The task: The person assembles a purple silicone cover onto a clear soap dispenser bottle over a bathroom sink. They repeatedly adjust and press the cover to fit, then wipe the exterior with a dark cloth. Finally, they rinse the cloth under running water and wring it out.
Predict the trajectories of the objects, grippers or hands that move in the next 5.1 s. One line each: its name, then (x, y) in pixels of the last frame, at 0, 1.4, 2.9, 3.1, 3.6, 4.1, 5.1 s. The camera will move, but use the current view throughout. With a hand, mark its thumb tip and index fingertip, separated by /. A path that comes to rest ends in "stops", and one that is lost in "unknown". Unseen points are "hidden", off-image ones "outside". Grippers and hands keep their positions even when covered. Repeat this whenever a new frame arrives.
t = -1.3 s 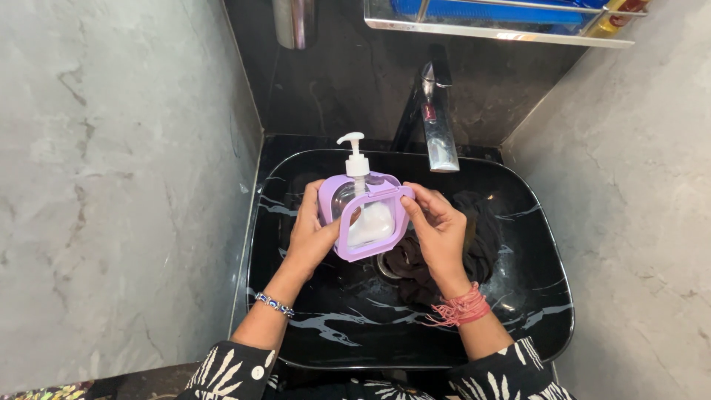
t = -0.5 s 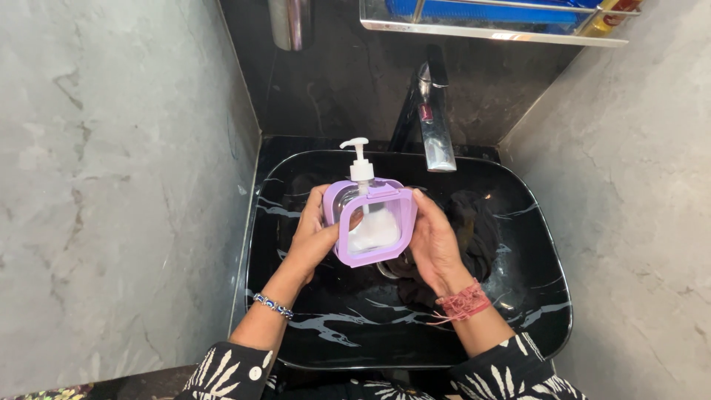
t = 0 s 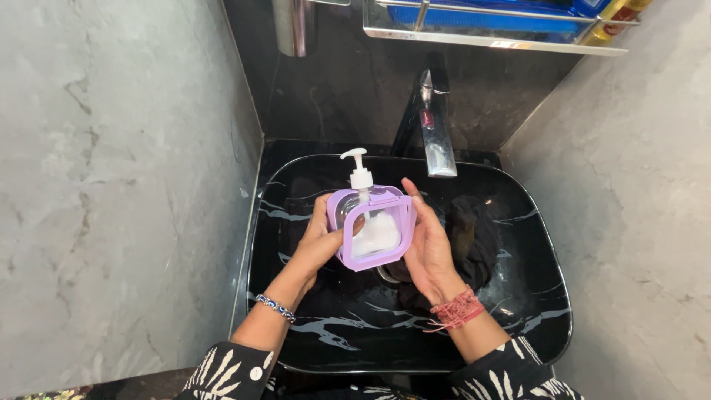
soap dispenser with purple cover: (371, 226) (374, 225) (386, 229) (383, 230) (374, 230) stops
left hand: (364, 221)/(347, 198) (353, 207)/(356, 191) (370, 228)/(366, 199) (377, 231)/(360, 201) (382, 244)/(351, 207) (383, 246)/(350, 207) (393, 266)/(358, 210)
right hand: (418, 197)/(401, 181) (411, 201)/(389, 194) (394, 226)/(406, 197) (384, 233)/(400, 202) (389, 234)/(389, 198) (386, 237)/(385, 205) (381, 248)/(388, 211)

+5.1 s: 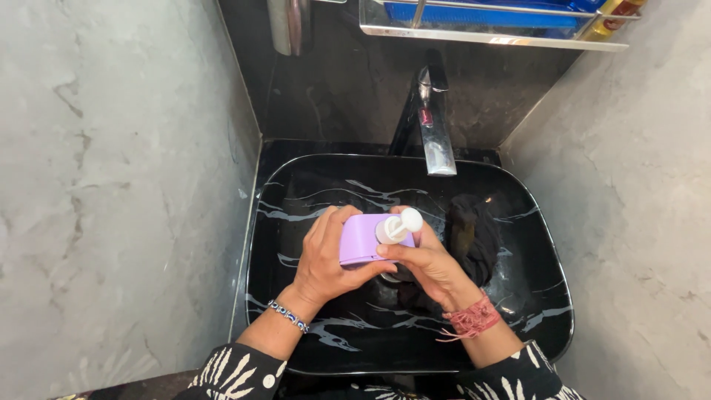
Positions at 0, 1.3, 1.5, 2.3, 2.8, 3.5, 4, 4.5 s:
soap dispenser with purple cover: (374, 238) (372, 235) (371, 239) (375, 241) (359, 237) (359, 242) (360, 238) (375, 242)
left hand: (396, 269)/(360, 213) (377, 227)/(350, 204) (373, 222)/(352, 205) (367, 212)/(356, 213) (345, 198)/(346, 207) (353, 206)/(343, 220) (332, 193)/(347, 211) (354, 210)/(354, 208)
right hand: (383, 250)/(390, 212) (382, 234)/(391, 206) (395, 221)/(390, 206) (403, 211)/(391, 205) (351, 290)/(380, 191) (364, 290)/(375, 201) (402, 213)/(393, 191) (412, 207)/(390, 206)

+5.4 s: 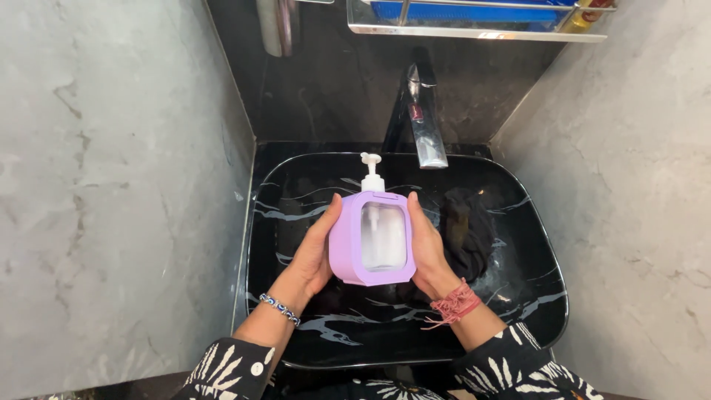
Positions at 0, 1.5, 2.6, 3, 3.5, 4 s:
soap dispenser with purple cover: (372, 236) (344, 220) (360, 234) (350, 234) (332, 213) (341, 222)
dark cloth: (463, 240) (387, 246) (412, 227) (372, 250) (380, 255) (364, 246)
left hand: (335, 197)/(364, 211) (320, 193)/(347, 192) (346, 222)/(359, 189) (339, 217)/(357, 200) (302, 197)/(322, 177) (333, 209)/(347, 180)
right hand: (414, 197)/(383, 203) (405, 269)/(393, 221) (399, 197)/(422, 183) (352, 232)/(368, 211) (361, 243)/(376, 228) (347, 198)/(364, 182)

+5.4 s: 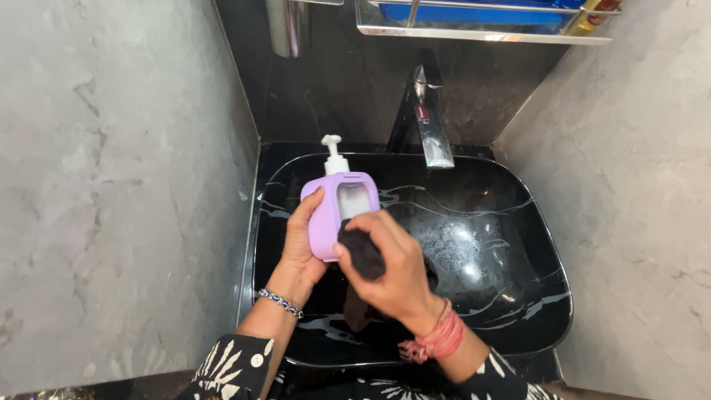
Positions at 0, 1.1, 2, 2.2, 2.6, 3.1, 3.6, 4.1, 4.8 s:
soap dispenser with purple cover: (339, 212) (335, 206) (324, 201) (339, 208) (348, 219) (357, 243) (353, 213) (320, 210) (349, 255)
dark cloth: (362, 259) (374, 246) (400, 251) (382, 268) (396, 259) (414, 245) (365, 262) (405, 269) (407, 269)
left hand: (320, 189)/(343, 185) (305, 181)/(317, 165) (286, 181)/(313, 182) (307, 181)/(331, 188) (331, 185)/(344, 195) (355, 209)/(344, 197) (341, 195)/(321, 173) (298, 192)/(277, 175) (331, 238)/(320, 209)
right hand: (339, 248)/(352, 230) (335, 257)/(375, 204) (379, 247)/(403, 217) (356, 267)/(373, 243) (382, 238)/(390, 224) (419, 207)/(431, 199) (340, 249)/(352, 232) (412, 214)/(431, 206) (373, 266)/(377, 231)

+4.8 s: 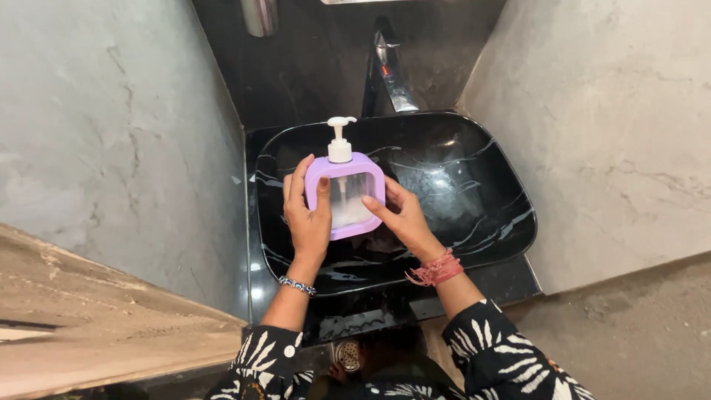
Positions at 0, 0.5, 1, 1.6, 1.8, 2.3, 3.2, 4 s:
soap dispenser with purple cover: (344, 194) (355, 198) (365, 202) (446, 188) (495, 187) (559, 212) (575, 244) (533, 248)
left hand: (327, 176)/(314, 157) (339, 181)/(324, 159) (353, 183)/(340, 162) (441, 172)/(422, 147) (491, 173)/(473, 143) (562, 197)/(534, 162) (588, 282)/(548, 229) (556, 284)/(515, 239)
right hand: (366, 201)/(365, 176) (366, 205)/(368, 179) (377, 212)/(380, 183) (455, 207)/(463, 172) (498, 208)/(511, 176) (551, 233)/(577, 209) (562, 263)/(597, 263) (520, 272)/(550, 268)

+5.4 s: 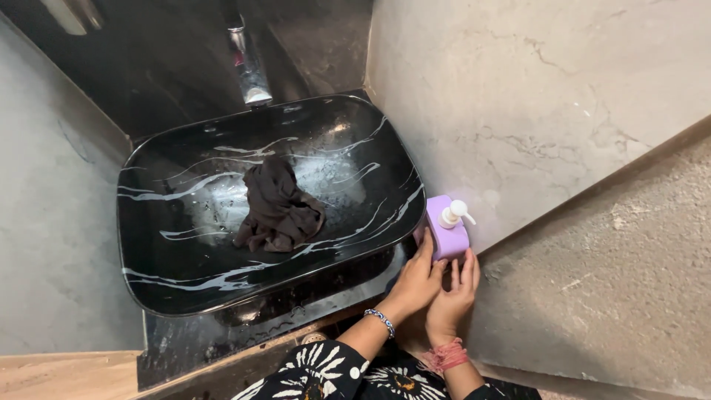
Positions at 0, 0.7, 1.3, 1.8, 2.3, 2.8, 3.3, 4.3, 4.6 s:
dark cloth: (279, 207) (279, 207) (279, 207) (279, 207) (286, 219) (292, 219) (286, 214) stops
left hand: (442, 261)/(424, 227) (422, 268)/(418, 229) (299, 242)/(287, 205) (208, 204)/(200, 182) (241, 158)/(232, 143) (273, 186)/(246, 175) (258, 170)/(255, 169) stops
right hand: (440, 264)/(470, 248) (413, 266)/(425, 245) (280, 251)/(280, 222) (244, 224)/(257, 175) (279, 190)/(274, 162) (288, 150)/(291, 139) (283, 88)/(283, 84) (227, 38)/(225, 27) (233, 34)/(225, 24)

